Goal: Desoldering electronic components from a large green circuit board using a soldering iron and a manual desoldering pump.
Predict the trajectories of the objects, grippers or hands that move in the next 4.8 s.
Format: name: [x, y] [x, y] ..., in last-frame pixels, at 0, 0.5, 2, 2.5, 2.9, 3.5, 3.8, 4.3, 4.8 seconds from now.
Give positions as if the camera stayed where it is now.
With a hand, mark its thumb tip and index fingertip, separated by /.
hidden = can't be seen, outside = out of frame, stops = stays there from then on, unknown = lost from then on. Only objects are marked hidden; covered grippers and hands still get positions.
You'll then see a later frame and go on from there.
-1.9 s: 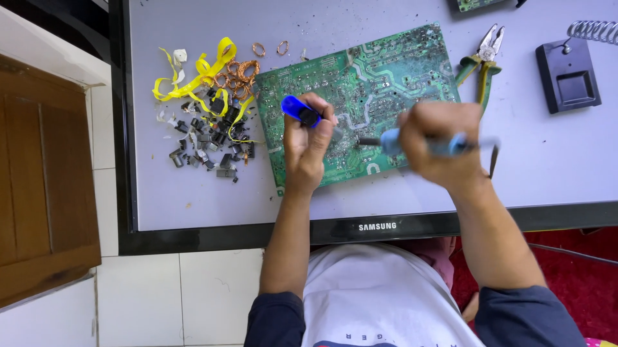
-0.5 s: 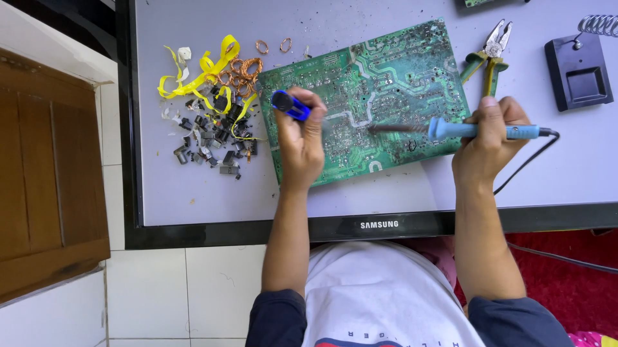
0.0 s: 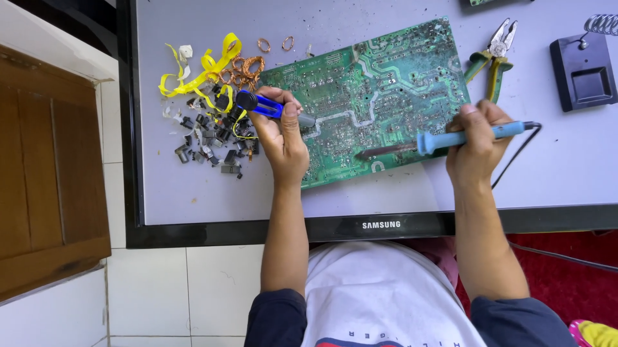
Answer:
light blue soldering iron: [437, 141] [429, 140] stops
right hand: [465, 109]/[472, 134] [456, 108]/[464, 135] [445, 110]/[456, 136] [446, 107]/[454, 132] [443, 110]/[456, 136] [447, 110]/[460, 135] stops

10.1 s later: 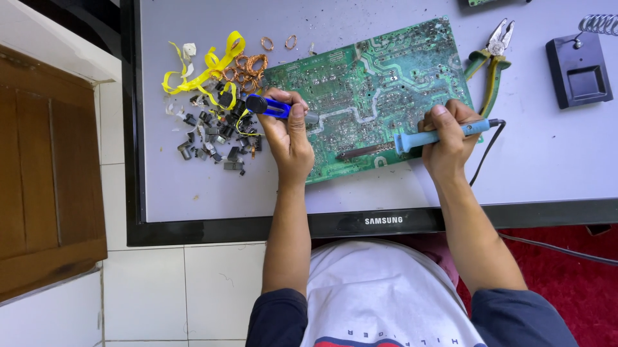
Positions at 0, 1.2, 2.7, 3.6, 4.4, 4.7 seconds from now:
light blue soldering iron: [415, 140] [444, 133] [437, 127] [435, 127] [435, 134] [434, 129]
right hand: [436, 105]/[445, 132] [471, 99]/[481, 125] [455, 92]/[463, 116] [450, 92]/[461, 117] [444, 105]/[460, 125] [447, 95]/[459, 119]

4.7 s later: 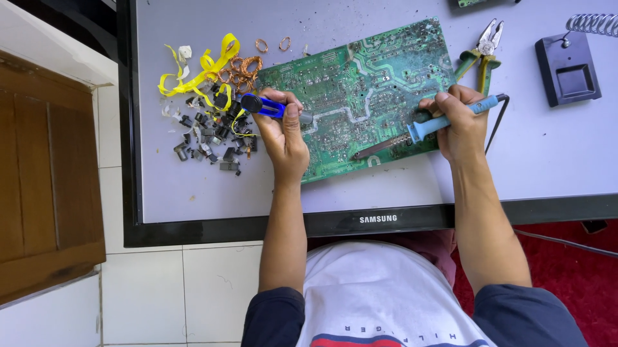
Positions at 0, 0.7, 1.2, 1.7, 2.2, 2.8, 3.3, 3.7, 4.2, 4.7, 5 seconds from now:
light blue soldering iron: [427, 127] [424, 132] [435, 120] [437, 126] [448, 120] [446, 117] [440, 123] stops
right hand: [438, 94]/[451, 117] [431, 106]/[444, 124] [456, 87]/[459, 111] [459, 92]/[466, 115] [474, 86]/[480, 112] [473, 85]/[477, 112] [463, 89]/[468, 112] [467, 87]/[472, 112] [462, 89]/[468, 112] stops

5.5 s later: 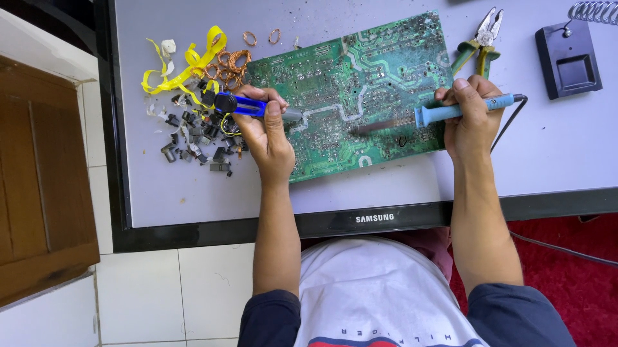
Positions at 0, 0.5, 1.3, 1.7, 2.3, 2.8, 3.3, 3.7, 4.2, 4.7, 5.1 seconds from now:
light blue soldering iron: [435, 114] [435, 112] [433, 126] [435, 112] [441, 100] [439, 90] [474, 36] [425, 63] [436, 72] [435, 78] [435, 79]
right hand: [459, 80]/[462, 106] [460, 79]/[462, 103] [442, 113]/[465, 130] [445, 93]/[452, 108] [453, 86]/[458, 91] [451, 101]/[445, 82] outside/[513, 8] [434, 25]/[442, 43] [454, 38]/[464, 59] [455, 42]/[458, 61] [457, 42]/[457, 61]

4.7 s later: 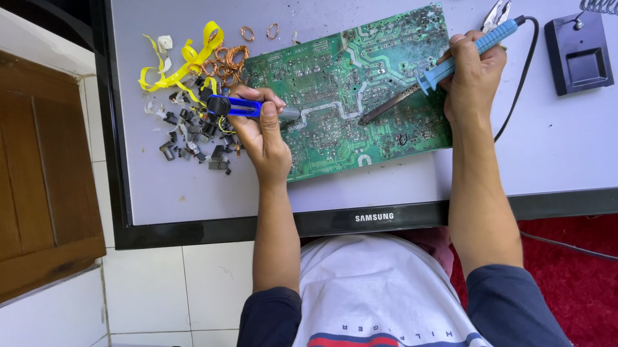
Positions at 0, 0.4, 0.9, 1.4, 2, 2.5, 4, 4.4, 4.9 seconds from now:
light blue soldering iron: [436, 74] [436, 76] [436, 76] [440, 77] [438, 76] [437, 78] [449, 78] [424, 89] [418, 92]
dark blue desoldering pump: [253, 109] [253, 109] [253, 110] [253, 110] [253, 110] [253, 111] [287, 111] [292, 108] [297, 95]
left hand: [268, 103]/[259, 100] [269, 104]/[261, 99] [268, 105]/[260, 100] [268, 105]/[260, 101] [268, 105]/[260, 101] [268, 105]/[260, 101] [256, 119]/[307, 125] [279, 102]/[310, 123] [306, 97]/[321, 93]
right hand: [457, 37]/[460, 57] [460, 37]/[459, 56] [459, 38]/[459, 55] [463, 37]/[463, 58] [462, 37]/[462, 59] [460, 38]/[461, 60] [478, 35]/[471, 64] [430, 49]/[437, 85] [398, 60]/[427, 90]

